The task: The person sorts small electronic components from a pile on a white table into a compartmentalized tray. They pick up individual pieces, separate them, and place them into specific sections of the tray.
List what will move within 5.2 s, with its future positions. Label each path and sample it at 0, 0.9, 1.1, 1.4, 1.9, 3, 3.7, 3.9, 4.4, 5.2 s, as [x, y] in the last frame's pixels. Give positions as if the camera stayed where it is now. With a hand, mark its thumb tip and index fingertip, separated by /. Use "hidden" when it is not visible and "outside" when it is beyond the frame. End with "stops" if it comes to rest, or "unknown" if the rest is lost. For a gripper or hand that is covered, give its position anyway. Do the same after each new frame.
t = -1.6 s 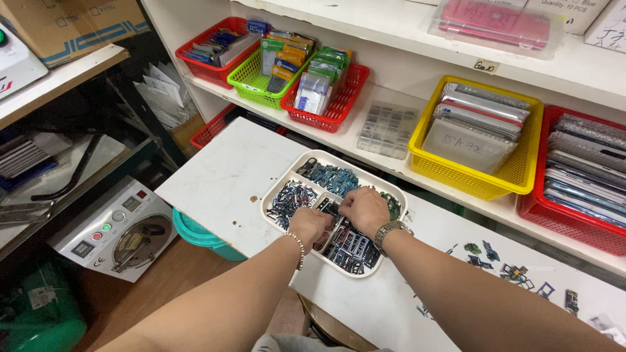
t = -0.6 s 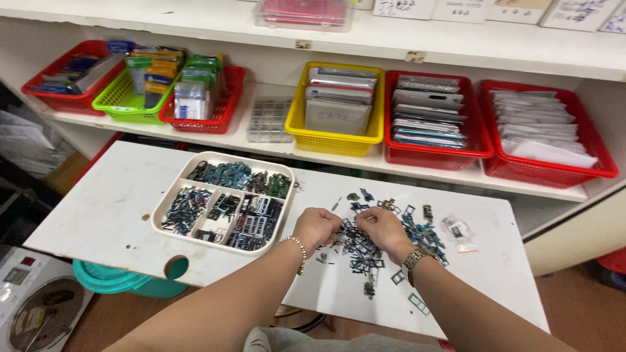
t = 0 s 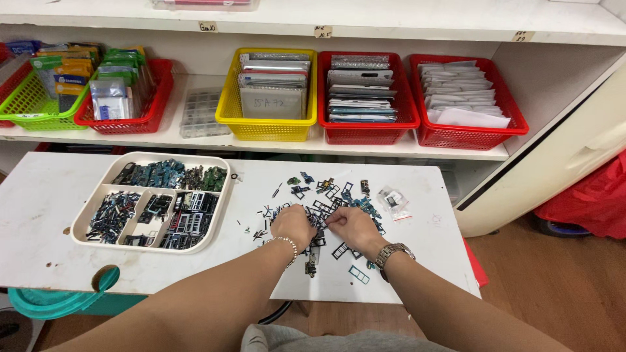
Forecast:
dark SIM card tray: hidden [287, 207] [262, 209] [210, 207] [172, 203] [169, 198] hidden hidden hidden hidden
small green circuit board: [311, 265] [311, 265] [311, 265] [311, 265] [311, 265] [311, 265] [311, 265] [311, 265] [314, 262] [279, 221]
left hand: [314, 232]/[303, 226] [285, 214]/[286, 215] [258, 211]/[260, 212] [210, 214]/[211, 214] [159, 212]/[160, 217] [166, 201]/[159, 194] [281, 214]/[281, 211] [306, 226]/[306, 222] [313, 271]/[297, 257] [276, 221]/[275, 218]
right hand: [331, 226]/[330, 224] [296, 201]/[290, 202] [263, 198]/[260, 201] [213, 199]/[215, 197] [180, 197]/[172, 196] [168, 203]/[170, 201] [288, 216]/[288, 217] [316, 229]/[316, 224] [327, 261]/[327, 251] [285, 213]/[284, 211]

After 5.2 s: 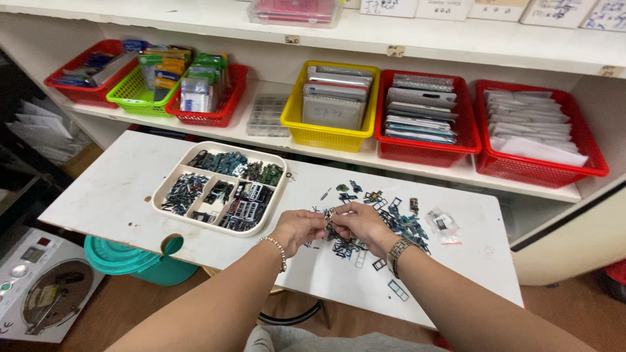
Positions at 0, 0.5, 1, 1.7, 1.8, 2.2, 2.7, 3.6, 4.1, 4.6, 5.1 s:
small green circuit board: [329, 224] [262, 174] [254, 164] [267, 164] hidden hidden hidden hidden hidden hidden hidden
black SIM card tray: hidden hidden hidden hidden hidden hidden hidden [381, 218] [365, 210] [292, 202] hidden
left hand: [325, 224]/[323, 221] [259, 178]/[259, 175] [253, 165]/[250, 163] [259, 160]/[262, 156] [266, 162]/[269, 159] [324, 188]/[325, 188] [353, 215]/[355, 209] [353, 209]/[352, 210] [357, 213]/[360, 210] [290, 205]/[289, 203] [257, 210]/[250, 205]
right hand: [335, 217]/[335, 215] [269, 180]/[268, 174] [257, 172]/[255, 167] [265, 169]/[268, 166] [271, 169]/[276, 167] [326, 195]/[326, 193] [386, 224]/[385, 216] [381, 216]/[383, 219] [367, 214]/[369, 216] [297, 200]/[298, 202] [282, 200]/[283, 204]

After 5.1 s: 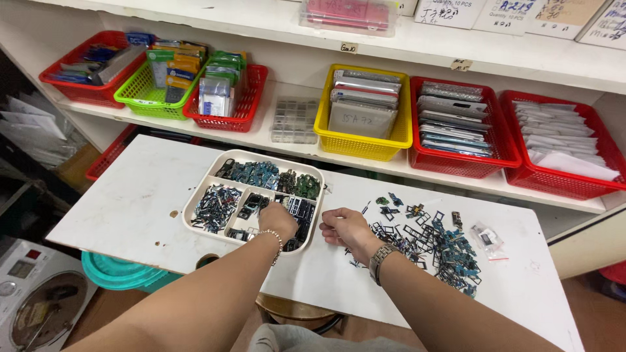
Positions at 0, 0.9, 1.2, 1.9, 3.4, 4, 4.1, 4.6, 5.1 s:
left hand: [289, 223]/[281, 218] [378, 230]/[377, 230] [396, 257]/[397, 253] [400, 244]/[397, 244] [322, 218]/[319, 221] [400, 262]/[398, 260] [404, 266]/[402, 264] [395, 247]/[394, 249] [386, 237]/[386, 237]
right hand: [325, 216]/[323, 219] [394, 236]/[390, 238] [422, 260]/[421, 254] [410, 243]/[412, 239] [345, 219]/[346, 219] [415, 284]/[423, 268] [418, 285]/[427, 270] [425, 244]/[425, 238] [407, 234]/[413, 229]

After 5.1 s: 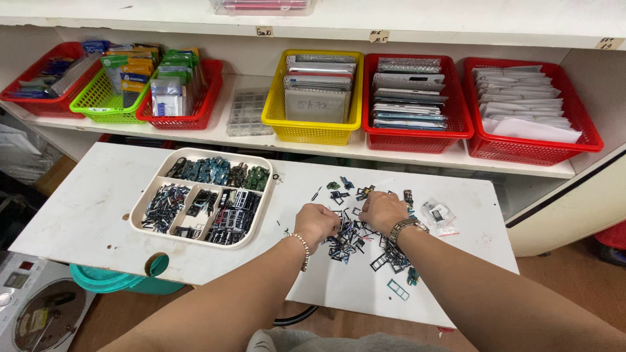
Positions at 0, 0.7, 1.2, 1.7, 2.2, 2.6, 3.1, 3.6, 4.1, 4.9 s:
black and silver SIM card tray: hidden [355, 200] [350, 208] [324, 212] [244, 211] hidden hidden hidden hidden hidden
left hand: [337, 223]/[337, 223] [349, 202]/[349, 200] [346, 207]/[345, 204] [318, 207]/[320, 207] [245, 218]/[240, 213] [235, 219]/[232, 213] [237, 213]/[237, 210] [290, 202]/[291, 201] [370, 224]/[369, 220] [375, 212]/[373, 211]
right hand: [360, 218]/[367, 212] [363, 202]/[362, 201] [356, 211]/[356, 209] [327, 206]/[323, 202] [271, 207]/[269, 206] [257, 207]/[256, 205] [237, 218]/[240, 220] [295, 207]/[296, 204] [399, 225]/[401, 217] [413, 218]/[412, 215]

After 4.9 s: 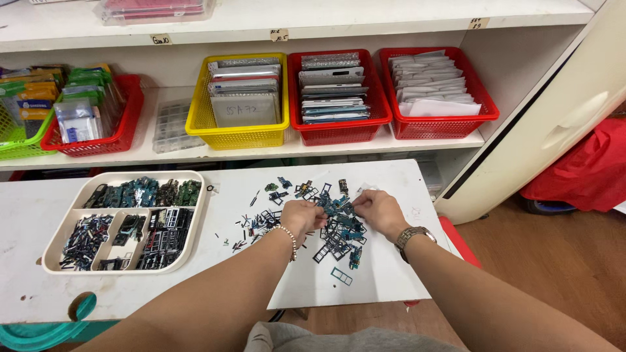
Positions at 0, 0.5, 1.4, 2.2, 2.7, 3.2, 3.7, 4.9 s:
small blue circuit board: [343, 206] [339, 205] [239, 203] [155, 190] [151, 188] hidden hidden hidden
left hand: [322, 210]/[320, 209] [316, 214]/[317, 210] [234, 201]/[239, 191] [135, 194]/[138, 192] [141, 199]/[142, 188] [154, 189]/[152, 180] [231, 199]/[233, 194] [318, 213]/[302, 210]
right hand: [356, 210]/[356, 207] [345, 216]/[350, 211] [241, 202]/[243, 201] [159, 188]/[167, 184] [159, 188]/[160, 181] [168, 186]/[174, 183] [242, 194]/[247, 192] [332, 223]/[329, 211]

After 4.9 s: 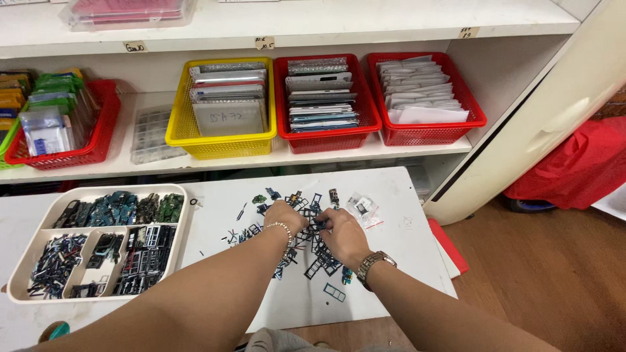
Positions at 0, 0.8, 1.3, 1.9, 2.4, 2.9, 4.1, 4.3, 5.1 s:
black SIM card frame: hidden hidden hidden hidden [253, 216] [202, 230] [142, 246] hidden hidden
left hand: [309, 223]/[292, 220] [300, 214]/[298, 214] [282, 216]/[277, 216] [254, 216]/[255, 216] [243, 221]/[245, 218] [186, 234]/[191, 234] [142, 261]/[140, 257] [161, 240]/[155, 241] [242, 239]/[244, 233]
right hand: [324, 234]/[320, 222] [310, 209]/[309, 203] [294, 217]/[300, 210] [274, 206]/[277, 203] [261, 210]/[260, 210] [210, 223]/[210, 221] [147, 247]/[150, 242] [165, 232]/[172, 228] [272, 229]/[271, 223]

